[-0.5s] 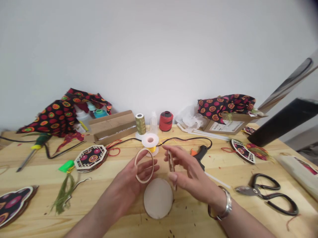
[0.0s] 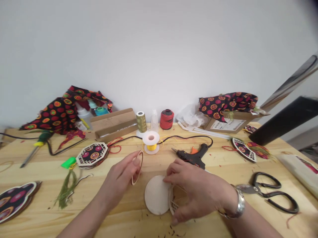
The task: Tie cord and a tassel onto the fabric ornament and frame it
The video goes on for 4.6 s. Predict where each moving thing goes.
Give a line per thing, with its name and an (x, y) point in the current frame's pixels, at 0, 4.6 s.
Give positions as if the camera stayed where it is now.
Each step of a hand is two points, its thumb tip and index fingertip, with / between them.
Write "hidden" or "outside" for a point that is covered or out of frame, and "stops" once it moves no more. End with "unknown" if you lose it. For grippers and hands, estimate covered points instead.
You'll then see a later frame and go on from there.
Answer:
left hand: (142, 159)/(144, 153) (163, 173)/(163, 156)
right hand: (173, 222)/(167, 190) (200, 149)/(191, 151)

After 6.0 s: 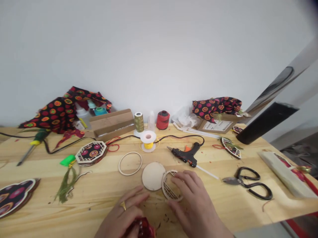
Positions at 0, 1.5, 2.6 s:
round wooden lattice frame: (172, 185) (184, 178) (184, 179)
red patterned fabric circle: hidden (148, 219) (163, 228)
plain wooden disc: (154, 176) (154, 182) (151, 189)
right hand: (174, 194)/(170, 178) (178, 190)/(176, 165) (166, 219)/(161, 232)

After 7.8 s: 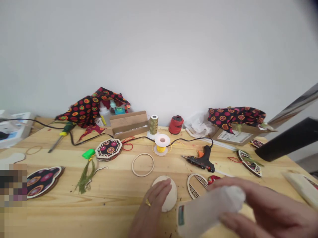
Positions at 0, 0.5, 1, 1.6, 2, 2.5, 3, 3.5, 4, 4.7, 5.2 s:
translucent glue bottle: (209, 210) (182, 217) (184, 212) (187, 182) (180, 177) (183, 175) (189, 175) (189, 174) (192, 175) (199, 181) (205, 191)
left hand: (170, 221)/(169, 188) outside/(186, 230) outside/(181, 226) outside/(168, 217) outside/(168, 215) outside/(167, 215) outside/(167, 214) (156, 216)/(166, 198) (157, 213)/(165, 197) (158, 214)/(165, 197) (159, 212)/(163, 196)
right hand: (231, 200)/(231, 175) (201, 228)/(198, 217) (191, 225)/(180, 232) (178, 186)/(183, 177) (172, 183)/(177, 175) (174, 180)/(179, 174) (181, 179)/(186, 175) (180, 178)/(185, 173) (184, 179)/(188, 175) (190, 184)/(194, 180) (195, 193)/(200, 186)

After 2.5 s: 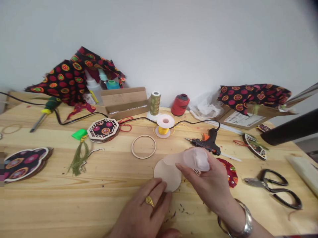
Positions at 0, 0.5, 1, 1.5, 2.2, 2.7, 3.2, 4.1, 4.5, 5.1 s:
translucent glue bottle: (190, 159) (198, 159) (196, 157) (201, 159) (208, 165) (216, 176) (218, 181) (182, 168) (185, 166) (202, 165)
left hand: (174, 225)/(170, 195) (172, 223)/(171, 195) (158, 197)/(169, 179) (160, 193)/(168, 179) (161, 194)/(168, 179) (161, 193)/(166, 178) (161, 193)/(166, 178) (165, 206)/(166, 190) (164, 206)/(166, 190) (145, 190)/(150, 180)
right hand: (180, 163)/(185, 157) (188, 163)/(193, 158) (186, 161)/(192, 156) (191, 162)/(196, 159) (198, 168)/(203, 164) (204, 177)/(210, 170) (205, 184)/(211, 179) (172, 175)/(177, 166) (173, 173)/(179, 164) (193, 169)/(198, 170)

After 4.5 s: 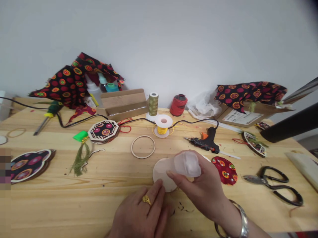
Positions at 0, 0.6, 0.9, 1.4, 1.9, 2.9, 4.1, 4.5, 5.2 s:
translucent glue bottle: (182, 164) (199, 162) (190, 181) (184, 180) (183, 179) (189, 181) (200, 185) (209, 184) (199, 185)
left hand: (164, 204)/(165, 188) (144, 189)/(149, 178) (142, 180)/(144, 167) (149, 169)/(150, 176) (153, 169)/(151, 176) stops
right hand: (171, 171)/(177, 161) (190, 166)/(195, 167) (178, 187)/(184, 175) (173, 187)/(180, 175) (172, 187)/(179, 175) (179, 188)/(186, 175) (189, 192)/(195, 182) (199, 188)/(205, 180) (188, 191)/(194, 183)

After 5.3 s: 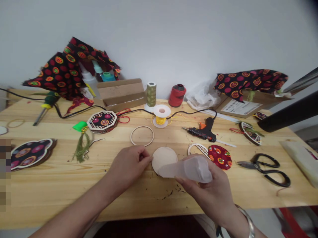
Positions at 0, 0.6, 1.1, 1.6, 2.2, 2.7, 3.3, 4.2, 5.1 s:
red patterned fabric circle: (220, 157) (220, 157) (220, 157) (220, 157) (220, 157) (220, 157) (220, 157) (221, 151) (188, 179)
translucent glue bottle: (189, 169) (196, 157) (192, 165) (187, 151) (249, 126) (220, 113) (200, 106) (197, 108) (197, 108)
left hand: (151, 156)/(149, 162) (151, 156)/(149, 162) (151, 157)/(148, 163) (151, 156)/(148, 161) (148, 156)/(147, 162) (148, 155)/(147, 162) (148, 155)/(148, 162) (146, 147)/(146, 146) (183, 178)/(189, 192)
right hand: (180, 176)/(185, 167) (185, 161)/(191, 155) (181, 169)/(187, 159) (176, 155)/(182, 148) (238, 133)/(251, 117) (222, 114)/(222, 99) (194, 106)/(194, 104) (222, 155)/(220, 159) (196, 191)/(189, 197)

